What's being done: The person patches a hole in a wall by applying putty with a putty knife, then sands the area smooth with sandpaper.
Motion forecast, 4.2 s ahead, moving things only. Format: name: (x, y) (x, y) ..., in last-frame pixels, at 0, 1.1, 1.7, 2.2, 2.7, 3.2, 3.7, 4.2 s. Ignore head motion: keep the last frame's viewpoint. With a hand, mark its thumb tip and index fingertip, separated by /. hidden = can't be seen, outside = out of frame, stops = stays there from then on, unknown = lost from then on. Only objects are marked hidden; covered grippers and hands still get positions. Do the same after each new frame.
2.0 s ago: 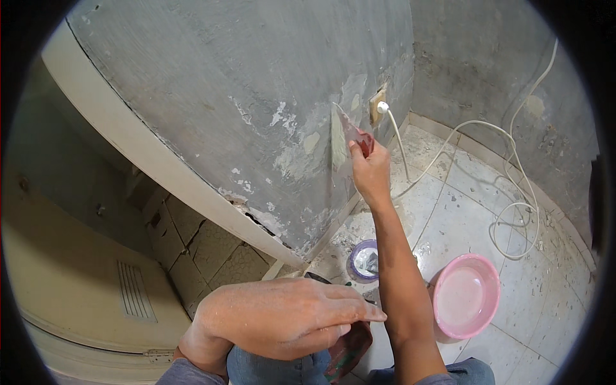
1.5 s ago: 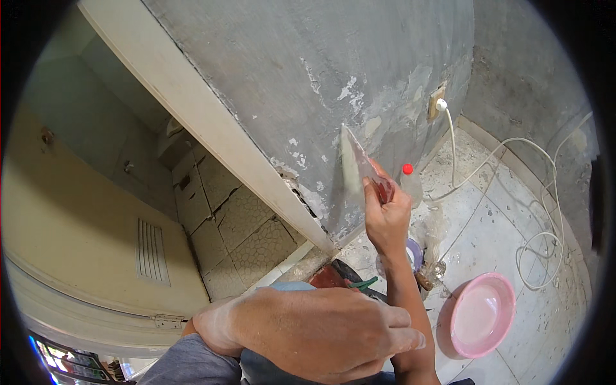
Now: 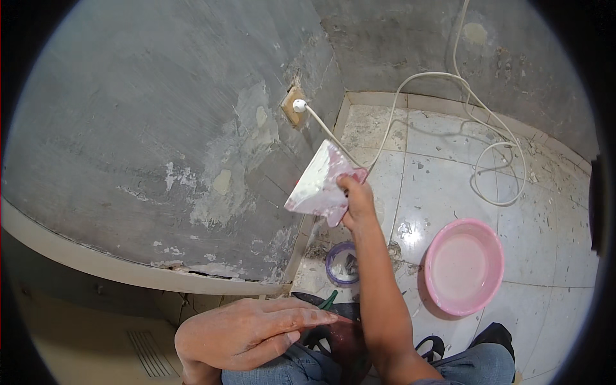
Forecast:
wide red plastic putty scraper: (322, 186) (282, 127) (281, 113) (258, 101) (267, 128) (274, 113) (265, 163) (288, 118)
left hand: (297, 336)/(330, 318) (289, 338)/(320, 322) (280, 337)/(313, 317) (257, 348)/(293, 332) (269, 339)/(306, 323) (264, 341)/(299, 327) (282, 340)/(317, 321) (271, 333)/(305, 317)
right hand: (339, 178)/(337, 172) (288, 123)/(297, 129) (289, 100)/(294, 110) (254, 107)/(262, 106) (270, 137)/(274, 130) (282, 117)/(282, 109) (278, 163)/(271, 153) (294, 103)/(297, 113)

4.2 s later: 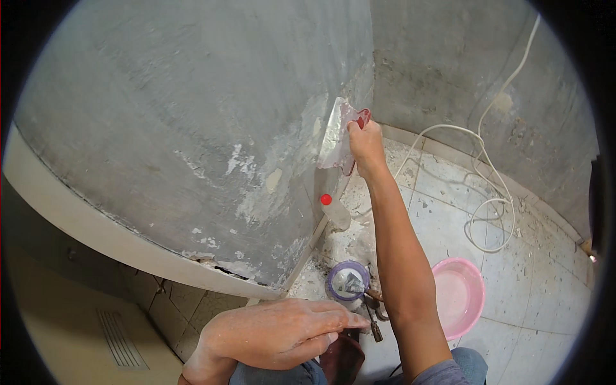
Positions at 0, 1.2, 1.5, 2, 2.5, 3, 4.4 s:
wide red plastic putty scraper: (340, 136) (339, 121) (327, 131) (309, 170) (344, 148) (332, 130) (330, 125)
left hand: (335, 338)/(363, 322) (330, 340)/(360, 323) (333, 347)/(365, 328) (344, 341)/(370, 325) (340, 336)/(369, 319) (322, 339)/(352, 322) (329, 341)/(363, 325)
right hand: (350, 124)/(349, 134) (343, 122)/(346, 125) (334, 141)/(333, 127) (321, 181)/(317, 164) (356, 133)/(354, 135) (326, 104)/(328, 107) (341, 105)/(343, 108)

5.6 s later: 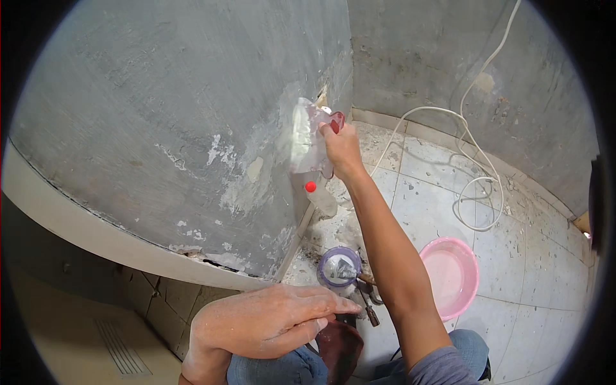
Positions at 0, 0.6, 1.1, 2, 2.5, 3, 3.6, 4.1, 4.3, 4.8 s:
wide red plastic putty scraper: (311, 138) (313, 127) (298, 135) (286, 161) (245, 206) (288, 183) (236, 235) (234, 236) (268, 197) (229, 219)
left hand: (328, 323)/(354, 306) (328, 327)/(356, 310) (332, 330)/(362, 313) (358, 332)/(384, 313) (350, 344)/(378, 325) (352, 351)/(374, 329) (351, 358)/(385, 335) (347, 358)/(378, 335) (350, 356)/(380, 332) (361, 342)/(377, 318)
right hand: (324, 125)/(326, 137) (321, 117)/(324, 128) (307, 132)/(312, 144) (294, 162)/(299, 168) (262, 223)/(257, 202) (296, 185)/(297, 180) (259, 251)/(250, 233) (255, 248)/(247, 232) (279, 204)/(278, 206) (250, 223)/(244, 208)

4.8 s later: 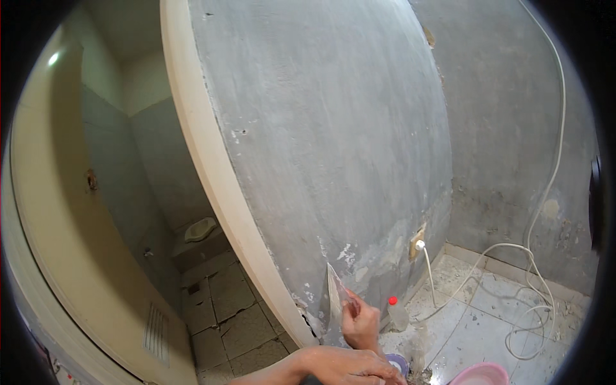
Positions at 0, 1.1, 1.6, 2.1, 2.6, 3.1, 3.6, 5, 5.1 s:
wide red plastic putty scraper: (336, 295) (450, 294) (451, 298) (447, 301) (442, 307) (391, 338) (390, 350) (384, 340) (384, 339)
pink plastic basin: (479, 377) (479, 377) (479, 377) (479, 377) (479, 377) (479, 377) outside hidden hidden
left hand: (385, 383)/(401, 379) (387, 376)/(408, 375) (401, 364)/(414, 359) (404, 369)/(420, 362) (376, 342)/(383, 338) (380, 359)/(384, 352) (371, 355)/(376, 353) (369, 345)/(376, 344) (369, 344)/(376, 343)
right hand: (348, 301)/(348, 292) (467, 295)/(463, 288) (465, 301)/(465, 297) (461, 304)/(460, 297) (457, 308)/(457, 302) (402, 343)/(404, 340) outside unknown

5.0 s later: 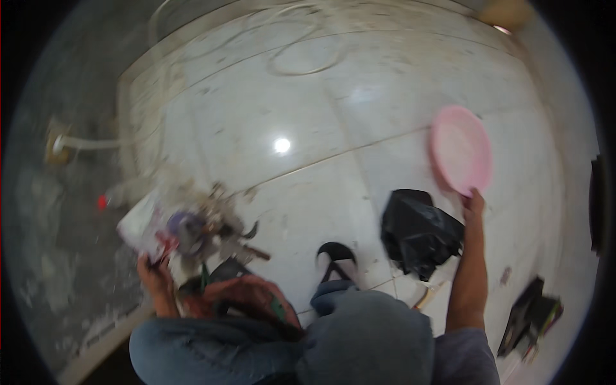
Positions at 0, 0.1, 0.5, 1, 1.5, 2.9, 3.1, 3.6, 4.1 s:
wide red plastic putty scraper: (147, 227) (146, 228) (141, 234) (144, 238) (156, 242) (170, 235) (175, 233) (183, 233) (186, 232)
pink plastic basin: (461, 151) (474, 157) (493, 177) stops
small purple putty bowl: (189, 232) (189, 232) (189, 232) (189, 232) (204, 232) (326, 102) stops
wooden-handled putty knife: (210, 232) (210, 232) (210, 232) (210, 232) (208, 224) (348, 104) (345, 98) (330, 94) (335, 91)
left hand: (143, 252)/(150, 237) (142, 253)/(148, 237) (134, 258)/(137, 245) (135, 266)/(136, 250) (145, 273)/(144, 258) (154, 260)/(155, 243) (158, 257)/(158, 240) (158, 250)/(162, 234) (161, 247)/(164, 237)
right hand: (472, 187)/(469, 187) (480, 192)/(476, 193) (490, 203)/(491, 202) (258, 229)/(258, 229) (211, 233)/(217, 235) (351, 111)/(352, 113) (352, 96)/(351, 101) (333, 92)/(337, 91) (342, 86)/(343, 86)

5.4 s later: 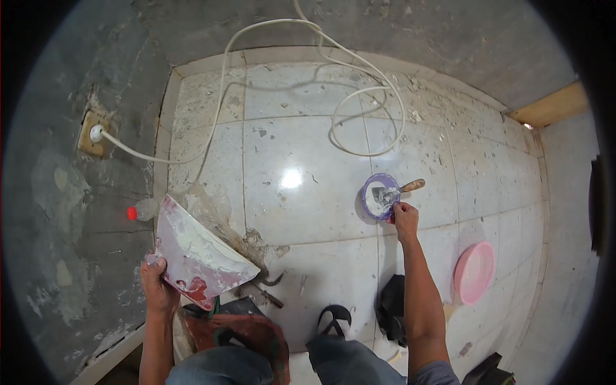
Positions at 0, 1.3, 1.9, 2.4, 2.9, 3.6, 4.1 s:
wide red plastic putty scraper: (199, 255) (386, 26) (360, 30) outside outside outside outside
small purple putty bowl: (381, 196) (452, 156) (435, 143) (436, 130) stops
wooden-handled putty knife: (398, 191) (471, 155) (450, 143) (451, 130) stops
white power cable: (311, 27) (311, 27) (311, 27) (311, 27) (311, 27) outside outside
left hand: (159, 261)/(165, 252) (353, 14)/(358, 19) (332, 25)/(338, 29) outside/(350, 2) (350, 3)/(351, 16) outside outside
right hand: (394, 204)/(391, 212) (462, 165)/(459, 168) (447, 151)/(443, 154) (405, 69)/(401, 57) (382, 5)/(372, 2) outside/(361, 6) outside

